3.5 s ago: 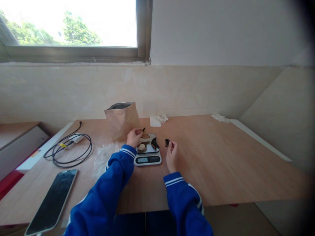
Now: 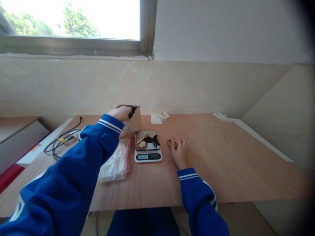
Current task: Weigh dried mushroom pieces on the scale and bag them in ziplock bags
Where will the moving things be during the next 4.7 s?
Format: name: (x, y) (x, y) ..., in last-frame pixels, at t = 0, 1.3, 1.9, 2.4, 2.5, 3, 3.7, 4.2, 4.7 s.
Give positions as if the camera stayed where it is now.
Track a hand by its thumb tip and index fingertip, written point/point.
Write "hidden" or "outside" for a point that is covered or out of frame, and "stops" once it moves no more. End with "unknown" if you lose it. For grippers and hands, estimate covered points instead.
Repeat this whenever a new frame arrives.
tan mushroom slice with dark tip: (172, 144) (172, 144) (172, 144) (172, 144) (171, 144) (160, 129) (146, 137) stops
small dark mushroom piece: (148, 140) (147, 138) (146, 136) (169, 136) stops
pale oval mushroom piece: (142, 144) (151, 138) (166, 136) (176, 134) (177, 140) (167, 133) (171, 138) (174, 141) (174, 143)
brown rounded mushroom piece: hidden (133, 144) (137, 141) (142, 144) stops
clear ziplock bag: (115, 164) (115, 164) (115, 164) (115, 164) (115, 164) (115, 164) (115, 164) (115, 164) (106, 158)
left hand: (131, 110)/(130, 111) (130, 144)/(133, 139) (134, 141)/(138, 137) (140, 144)/(142, 140) (140, 144)/(141, 140) (114, 156)/(117, 154) (115, 172)/(120, 172) (121, 159)/(123, 155) (120, 159)/(122, 155)
right hand: (173, 143)/(173, 139) (146, 139)/(147, 137) (145, 137)/(144, 134) (171, 134)/(172, 132) (170, 140)/(172, 137) (161, 136)/(163, 129) (171, 138)/(170, 134) (172, 140)/(175, 138) (178, 144)/(178, 142)

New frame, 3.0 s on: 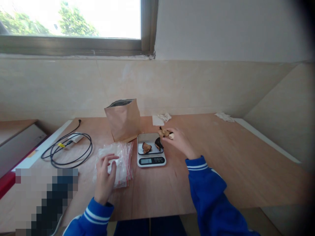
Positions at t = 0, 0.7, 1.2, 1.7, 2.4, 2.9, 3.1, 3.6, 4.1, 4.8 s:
tan mushroom slice with dark tip: (164, 132) (149, 140) stops
pale oval mushroom piece: (171, 136) (176, 141) (178, 144) (178, 145) (179, 148) stops
brown rounded mushroom piece: (146, 147) (146, 147) (146, 147) (146, 147) (146, 147) (146, 147) (146, 147) (146, 147) (138, 141) (131, 158)
clear ziplock bag: (114, 164) (114, 164) (114, 164) (110, 166) (119, 166) (131, 161) (131, 153) (131, 155) (129, 159) (125, 164)
left hand: (116, 162)/(119, 159) (118, 180)/(123, 179) (124, 164)/(126, 159) (123, 164)/(124, 160) (134, 167)/(131, 163) (132, 158)/(123, 146) (132, 150)/(127, 142) (132, 154)/(126, 146) (131, 155)/(125, 146) (126, 158)/(124, 147)
right hand: (164, 138)/(166, 131) (174, 140)/(173, 136) (176, 142)/(178, 140) (183, 147)/(182, 144) (151, 156)/(150, 158) (157, 153)/(151, 160) (159, 152)/(157, 146) (161, 150)/(158, 148) (143, 139)/(143, 134) (145, 156)/(141, 153)

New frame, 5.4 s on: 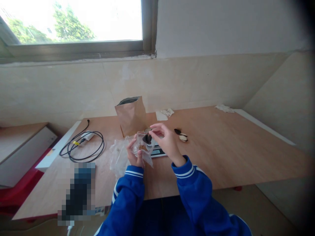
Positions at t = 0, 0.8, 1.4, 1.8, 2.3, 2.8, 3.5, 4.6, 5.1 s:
tan mushroom slice with dark tip: (156, 133) (154, 134) (142, 143) (140, 144) hidden hidden hidden hidden hidden
large dark curved mushroom piece: (148, 138) (145, 156) (145, 157) (142, 155) (154, 154) (166, 159) (176, 158) (173, 160) (174, 160)
clear ziplock bag: (143, 149) (143, 149) (142, 151) (140, 148) (150, 147) (162, 154) (167, 155) stops
left hand: (140, 151)/(135, 140) (139, 151)/(135, 141) (138, 150)/(135, 141) (131, 149)/(130, 141) (139, 154)/(139, 139) unknown
right hand: (151, 131)/(151, 127) (156, 135)/(154, 133) (142, 135)/(141, 133) (148, 134)/(146, 133) (155, 144)/(152, 141) (180, 145)/(168, 144) (187, 144)/(181, 149) (183, 149)/(178, 148) (183, 149)/(181, 148)

